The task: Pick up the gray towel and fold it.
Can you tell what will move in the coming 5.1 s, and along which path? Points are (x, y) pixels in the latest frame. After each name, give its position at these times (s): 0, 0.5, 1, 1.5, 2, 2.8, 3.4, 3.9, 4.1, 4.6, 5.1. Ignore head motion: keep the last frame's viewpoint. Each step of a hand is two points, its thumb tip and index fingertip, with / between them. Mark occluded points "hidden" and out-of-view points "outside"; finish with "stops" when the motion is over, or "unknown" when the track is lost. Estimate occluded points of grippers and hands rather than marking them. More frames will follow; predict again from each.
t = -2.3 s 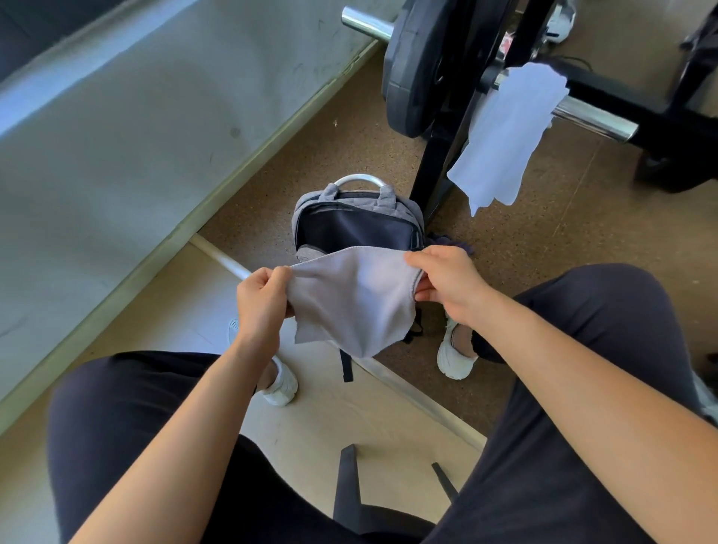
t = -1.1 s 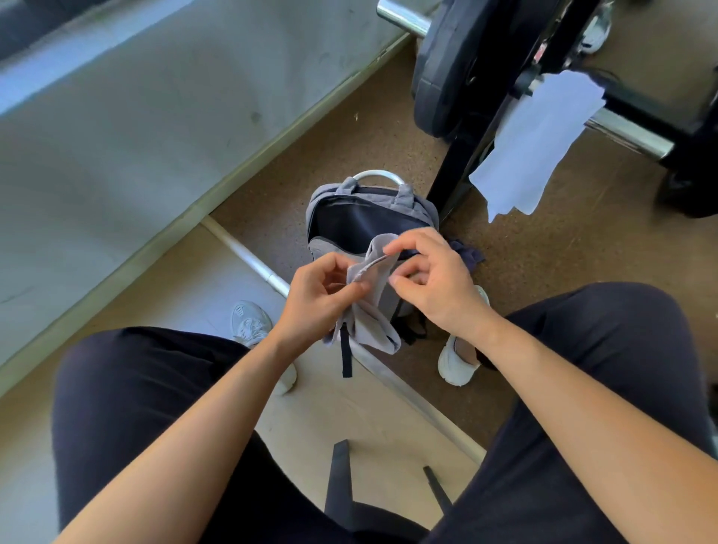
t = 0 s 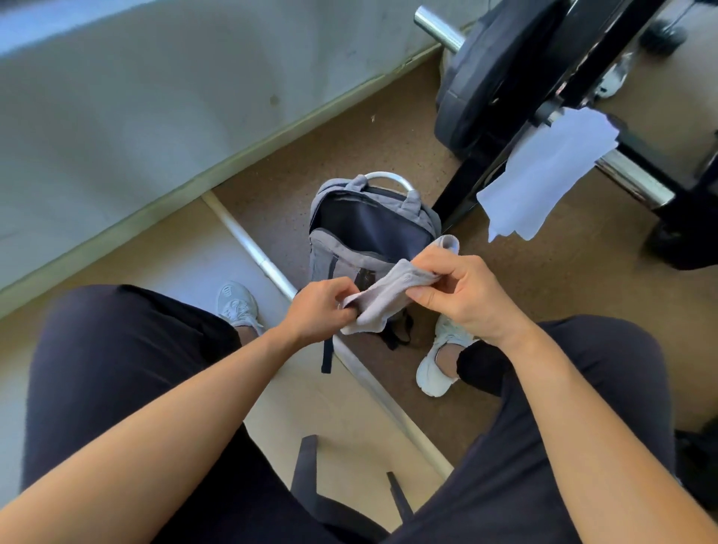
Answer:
light gray towel: (387, 292) (394, 301) (421, 287) (436, 286) (442, 282) (422, 288) (385, 277) (402, 290) (397, 267) (390, 282) (380, 293)
left hand: (352, 312)/(358, 307) (343, 348)/(324, 320) (361, 343)/(366, 342) (378, 342)/(374, 337) (382, 346)/(383, 340) (340, 304)/(329, 309) (287, 251)/(290, 257) (326, 274)/(329, 284) (313, 235)/(330, 247) (318, 247)/(320, 265) (343, 246)/(357, 250)
right hand: (406, 289)/(400, 277) (433, 284)/(421, 281) (456, 274)/(445, 268) (474, 277)/(468, 269) (485, 270)/(480, 265) (506, 258)/(500, 249) (483, 242)/(480, 255) (477, 239)/(470, 244) (488, 229)/(479, 231) (480, 247)/(477, 261) (426, 250)/(425, 259)

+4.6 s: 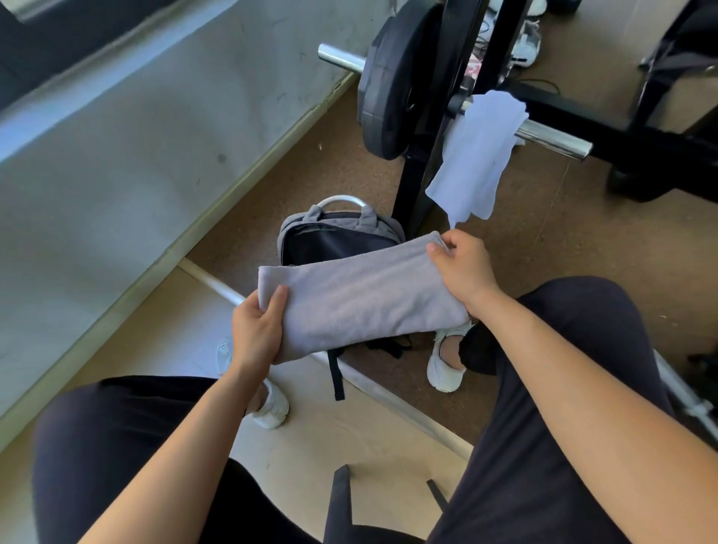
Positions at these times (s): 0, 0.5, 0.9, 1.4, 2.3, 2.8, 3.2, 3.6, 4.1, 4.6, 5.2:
light gray towel: (359, 298) (350, 312) (354, 306) (353, 290) (346, 297) (336, 289) (335, 295) (341, 301) (353, 298) (345, 259) (356, 298)
gray backpack: (339, 239) (339, 239) (339, 239) (339, 239) (339, 239) (339, 239) (339, 239) (339, 239) (339, 239) (316, 254) (317, 265)
left hand: (283, 286)/(290, 302) (303, 280)/(317, 279) (346, 284)/(348, 273) (308, 276)/(315, 272) (324, 290)/(329, 279) (297, 279)/(302, 259) (270, 280)/(287, 282) (319, 284)/(328, 290) (333, 304)/(328, 284) (326, 311)/(340, 301) (323, 321)/(339, 313)
right hand: (432, 242)/(434, 256) (381, 260)/(383, 268) (339, 272)/(347, 274) (366, 262)/(353, 246) (361, 297)/(348, 281) (361, 290)/(350, 265) (363, 279)/(344, 277) (381, 296)/(355, 301) (380, 308)/(366, 302) (371, 253)/(355, 252) (374, 305)/(363, 299)

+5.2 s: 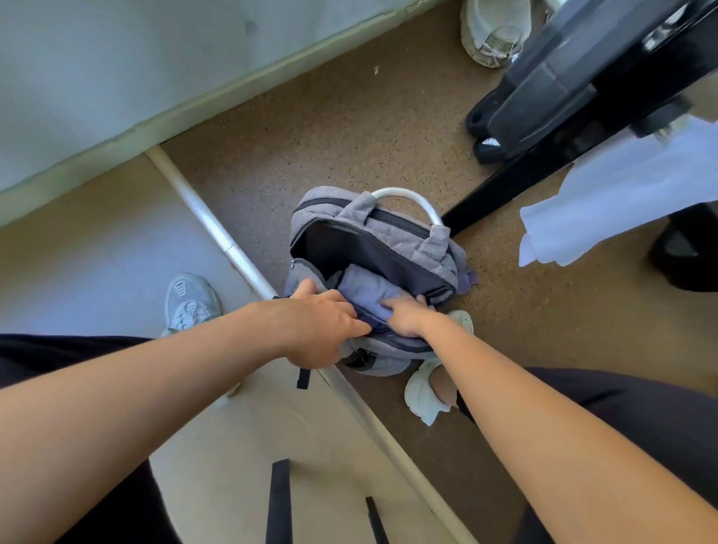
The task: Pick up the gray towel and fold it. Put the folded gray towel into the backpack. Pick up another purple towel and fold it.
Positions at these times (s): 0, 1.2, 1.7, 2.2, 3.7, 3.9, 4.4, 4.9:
light gray towel: (368, 293) (426, 272) (426, 272) hidden hidden hidden hidden hidden
purple towel: (466, 280) (466, 280) (463, 272) (549, 357) (432, 519) (448, 488) outside (464, 449)
gray backpack: (370, 275) (440, 234) (430, 237) (427, 267) (414, 303) stops
left hand: (339, 338)/(359, 330) (394, 271)/(415, 261) (393, 283)/(416, 274) (410, 315)/(430, 295) (388, 500)/(366, 457) (405, 445)/(414, 430) (436, 515)/(395, 471) (370, 459)/(338, 465)
right hand: (391, 314)/(377, 299) (434, 304)/(438, 286) (474, 285)/(470, 282) (607, 315)/(615, 314) (550, 438)/(535, 441) (543, 451)/(527, 435) (428, 474)/(451, 492) (616, 357)/(615, 406)

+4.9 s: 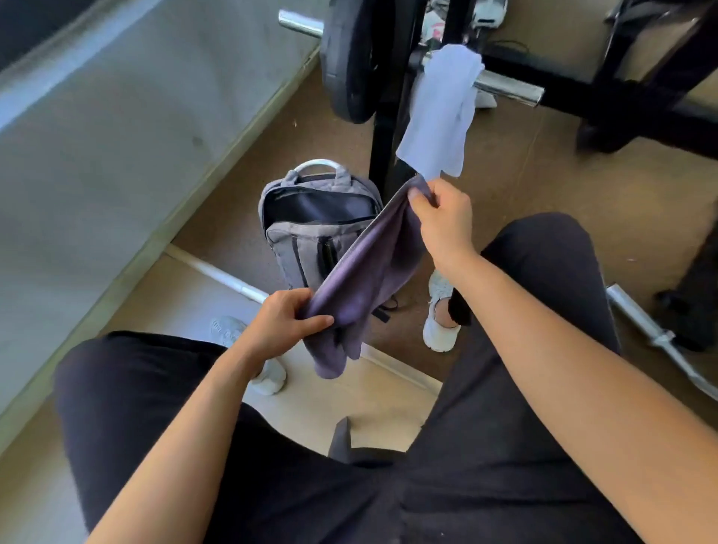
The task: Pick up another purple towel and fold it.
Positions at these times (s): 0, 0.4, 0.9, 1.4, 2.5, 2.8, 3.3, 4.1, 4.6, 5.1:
purple towel: (365, 278) (360, 270) (350, 321) (360, 265) (317, 297) (320, 317) (329, 326) (344, 317) (341, 295) (364, 304)
left hand: (329, 318)/(305, 321) (293, 290)/(292, 307) (309, 269)/(305, 289) (327, 294)/(308, 313) (306, 283)/(317, 278) (306, 284)/(315, 283) (307, 285)/(312, 283) (335, 294)/(320, 284) (310, 280)/(311, 262) (335, 281)/(340, 289)
right hand: (416, 189)/(425, 213) (441, 188)/(439, 201) (323, 286)/(353, 285) (380, 204)/(386, 225) (322, 288)/(319, 284) (318, 303)/(313, 299) (310, 316)/(317, 300) (345, 263)/(330, 255) (345, 254)/(349, 248) (345, 254)/(354, 250)

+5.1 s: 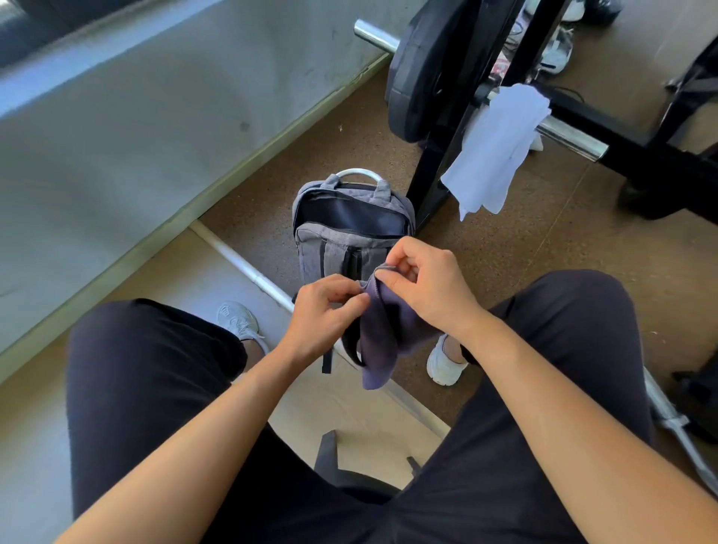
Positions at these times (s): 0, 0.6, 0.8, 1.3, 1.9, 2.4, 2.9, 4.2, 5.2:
purple towel: (387, 325) (381, 320) (387, 310) (393, 314) (382, 294) (377, 287) (369, 216) (341, 224) (345, 200)
left hand: (363, 297)/(366, 306) (356, 302)/(346, 312) (369, 306)/(350, 316) (335, 306)/(329, 317) (310, 309)/(314, 312) (300, 284)/(309, 271) (290, 193)/(296, 190) (317, 194)/(321, 172) (252, 157)/(253, 152)
right hand: (380, 272)/(390, 270) (392, 267)/(391, 265) (384, 280)/(384, 275) (420, 263)/(421, 261) (451, 243)/(452, 237) (457, 253)/(449, 244) (457, 164)/(448, 162) (337, 189)/(342, 198) (427, 155)/(421, 151)

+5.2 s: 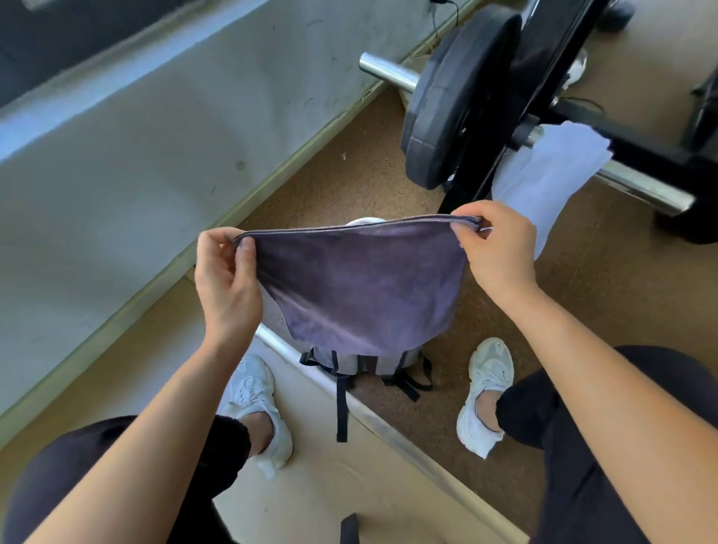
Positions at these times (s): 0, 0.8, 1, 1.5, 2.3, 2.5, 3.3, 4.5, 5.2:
purple towel: (361, 283) (363, 334) (354, 348) (369, 332) (351, 312) (361, 333) (367, 282) (360, 294) (353, 291)
left hand: (242, 238)/(243, 237) (330, 305)/(321, 314) (364, 307)/(349, 315) (355, 298)/(362, 289) (330, 297)/(317, 289) (334, 325)/(342, 314) (344, 250)/(339, 246) (335, 270)/(309, 276) (316, 285)/(325, 277)
right hand: (460, 219)/(453, 213) (375, 296)/(383, 311) (367, 299)/(366, 310) (362, 298)/(371, 293) (394, 285)/(384, 277) (395, 297)/(384, 292) (411, 229)/(409, 232) (399, 263)/(402, 254) (384, 277)/(388, 270)

